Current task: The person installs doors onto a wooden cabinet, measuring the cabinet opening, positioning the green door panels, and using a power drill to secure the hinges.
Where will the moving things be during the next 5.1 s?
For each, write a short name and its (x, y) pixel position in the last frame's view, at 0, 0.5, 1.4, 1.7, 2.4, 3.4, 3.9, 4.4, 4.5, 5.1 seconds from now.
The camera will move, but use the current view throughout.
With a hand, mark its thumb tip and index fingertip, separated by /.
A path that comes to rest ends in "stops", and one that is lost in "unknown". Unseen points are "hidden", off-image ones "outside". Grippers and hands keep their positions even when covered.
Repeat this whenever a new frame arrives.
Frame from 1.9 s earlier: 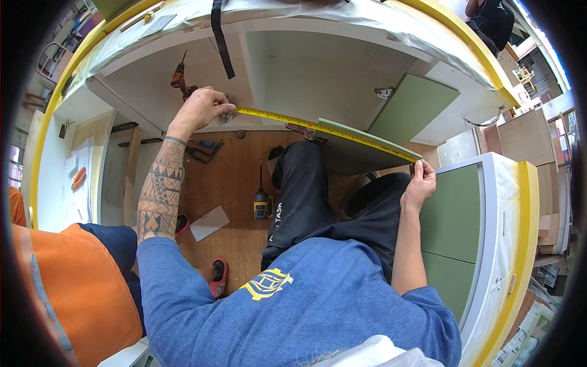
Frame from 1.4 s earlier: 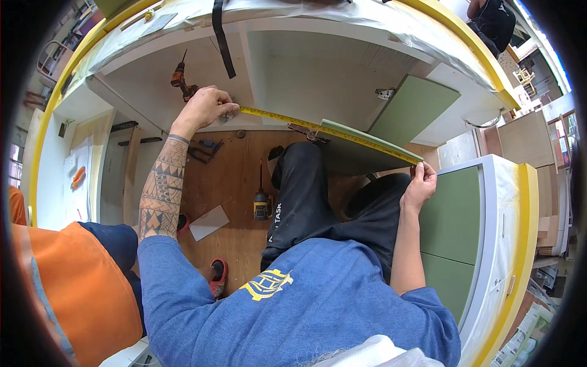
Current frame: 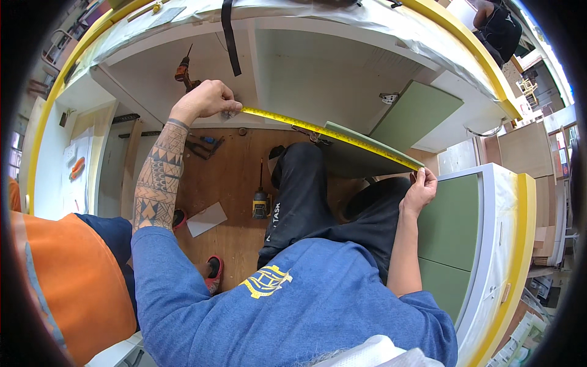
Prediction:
yellow tape measure: (321, 129) (323, 129) (322, 50) (322, 47) (320, 46) (361, 77) (382, 80) (388, 81) (385, 80) (373, 73)
left hand: (239, 104)/(228, 105) (240, 102)/(230, 103) (243, 43)/(235, 42) (234, 40)/(227, 39) (237, 39)/(231, 37) (261, 71)/(255, 70) (296, 65)/(285, 64) (297, 67)/(289, 65) (296, 67)/(287, 64) (292, 60)/(282, 59)
right hand: (423, 166)/(423, 168) (427, 168)/(426, 169) (403, 58)/(401, 60) (410, 63)/(407, 62) (418, 65)/(413, 64) (430, 88)/(427, 85) (426, 84)/(422, 89) (429, 84)/(428, 93) (427, 85)/(424, 93) (413, 99)/(420, 98)

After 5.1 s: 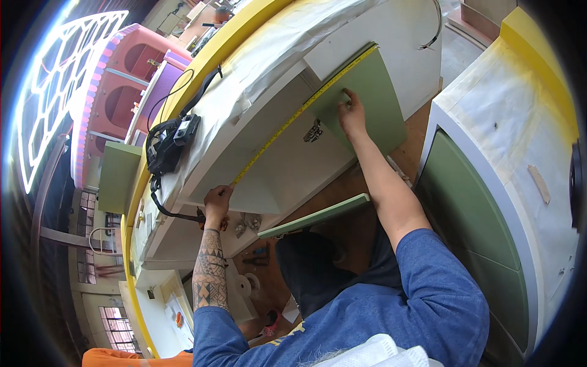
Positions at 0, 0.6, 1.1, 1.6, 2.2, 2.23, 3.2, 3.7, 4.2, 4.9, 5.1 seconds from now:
yellow tape measure: (295, 116) (294, 114) (294, 115) (294, 116) (294, 119) (293, 119) (294, 119) (273, 135) (240, 159) (241, 153) (241, 153)
left hand: (231, 184)/(228, 187) (230, 183)/(227, 187) (230, 184)/(227, 189) (230, 184)/(226, 190) (229, 184)/(226, 188) (229, 184)/(227, 189) (231, 182)/(228, 186) (216, 205)/(214, 204) (193, 219)/(192, 218) (196, 206)/(195, 206) (195, 205)/(195, 207)
right hand: (339, 99)/(347, 86) (328, 95)/(345, 86) (327, 94)/(344, 87) (327, 93)/(344, 86) (330, 92)/(346, 86) (331, 93)/(346, 86) (332, 93)/(347, 85) (328, 80)/(328, 81) (294, 96)/(294, 99) (307, 79)/(306, 81) (305, 78)/(306, 81)

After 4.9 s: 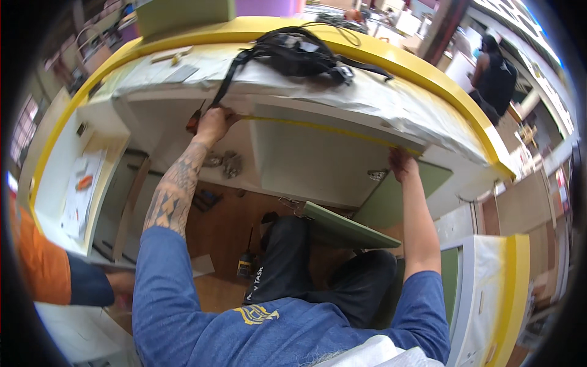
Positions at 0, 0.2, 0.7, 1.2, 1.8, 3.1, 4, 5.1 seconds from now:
yellow tape measure: (319, 127) (318, 126) (321, 127) (320, 126) (321, 125) (320, 125) (350, 166) outside
left hand: (238, 115)/(233, 112) (238, 113)/(232, 112) (241, 112)/(238, 111) (241, 112)/(237, 112) (242, 112)/(238, 112) (242, 113)/(237, 112) (216, 161)/(216, 157) (388, 366)/(389, 363)
right hand: (399, 141)/(395, 141) (398, 140)/(395, 140) (404, 141)/(400, 140) (403, 140)/(400, 140) (404, 138)/(402, 138) (403, 137)/(402, 138) (417, 174)/(408, 174) outside

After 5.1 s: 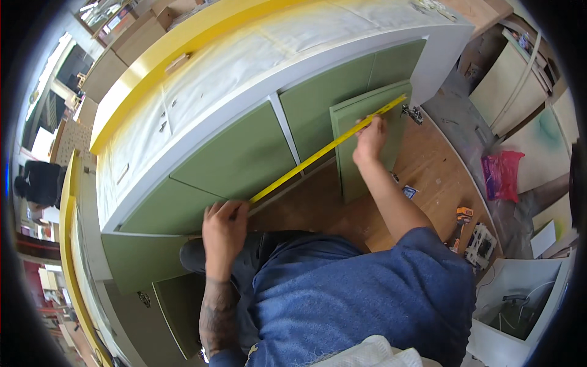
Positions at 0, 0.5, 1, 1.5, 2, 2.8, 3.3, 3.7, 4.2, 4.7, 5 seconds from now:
yellow tape measure: (323, 151) (335, 129) (334, 128) (333, 127) (336, 126) (162, 189) outside outside outside outside outside
left hand: (242, 206)/(239, 206) (267, 164)/(263, 167) (264, 161)/(259, 165) (264, 160)/(259, 163) (265, 158)/(260, 161) (200, 259)/(211, 251) outside/(201, 365) outside outside outside outside
right hand: (373, 111)/(367, 112) (383, 102)/(379, 111) (379, 103)/(375, 111) (378, 103)/(374, 109) (379, 104)/(375, 111) (210, 162)/(192, 163) outside (185, 355)/(176, 354) (154, 314)/(151, 316) (134, 310)/(132, 317) (132, 312)/(129, 318)

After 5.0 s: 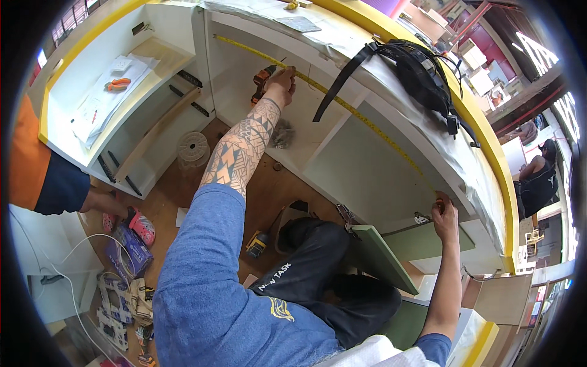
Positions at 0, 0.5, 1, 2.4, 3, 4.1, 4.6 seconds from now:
yellow tape measure: (344, 104) (345, 104) (346, 104) (366, 179) (489, 182) (480, 173) (480, 173)
green door panel with hinges: (381, 259) (381, 259) (381, 259) (381, 259) (381, 259) (379, 259) (366, 249)
left hand: (291, 66)/(292, 67) (294, 63)/(292, 65) (294, 63)/(294, 65) (291, 145)/(292, 147) (299, 205)/(304, 204) (335, 257)/(338, 254) (343, 263)/(347, 253)
right hand: (437, 203)/(439, 190) (436, 204)/(438, 192) (435, 203)/(438, 191) (421, 216)/(420, 201) (483, 179)/(494, 166) (397, 260)/(404, 247) (380, 233)/(388, 229)

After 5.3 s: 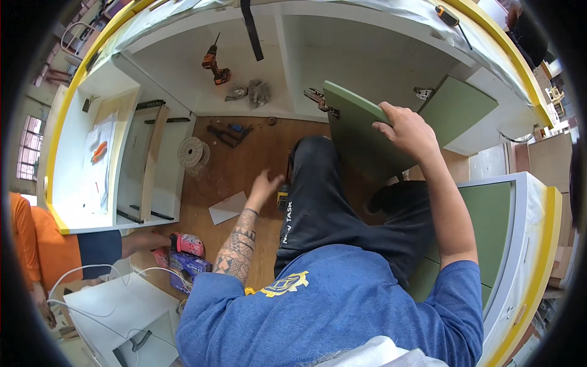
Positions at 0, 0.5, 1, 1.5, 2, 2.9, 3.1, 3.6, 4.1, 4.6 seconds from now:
green door panel with hinges: (365, 136) (370, 130) (378, 122) (328, 97) (292, 94) (294, 84) (297, 80) stops
green door panel with hinges: (454, 112) (454, 112) (454, 112) (454, 112) (454, 112) (454, 112) (454, 112) (446, 124) (446, 136) (437, 140)
yellow and black power drill: (283, 196) (272, 192) (269, 207) (270, 204) (267, 204) stops
left hand: (282, 173)/(270, 164) (278, 192)/(269, 187) (274, 209)/(262, 198) (277, 204)/(265, 197) (278, 207)/(263, 200) (274, 208)/(263, 199) (273, 207)/(261, 200) (272, 206)/(261, 197) stops
right hand: (378, 121)/(387, 113) (380, 112)/(392, 102) (389, 105)/(398, 96) (335, 76)/(338, 58) (283, 69)/(281, 57) (317, 57)/(318, 44) (412, 69)/(416, 61) (456, 101)/(458, 85) (467, 128)/(470, 118) (455, 127)/(456, 116)

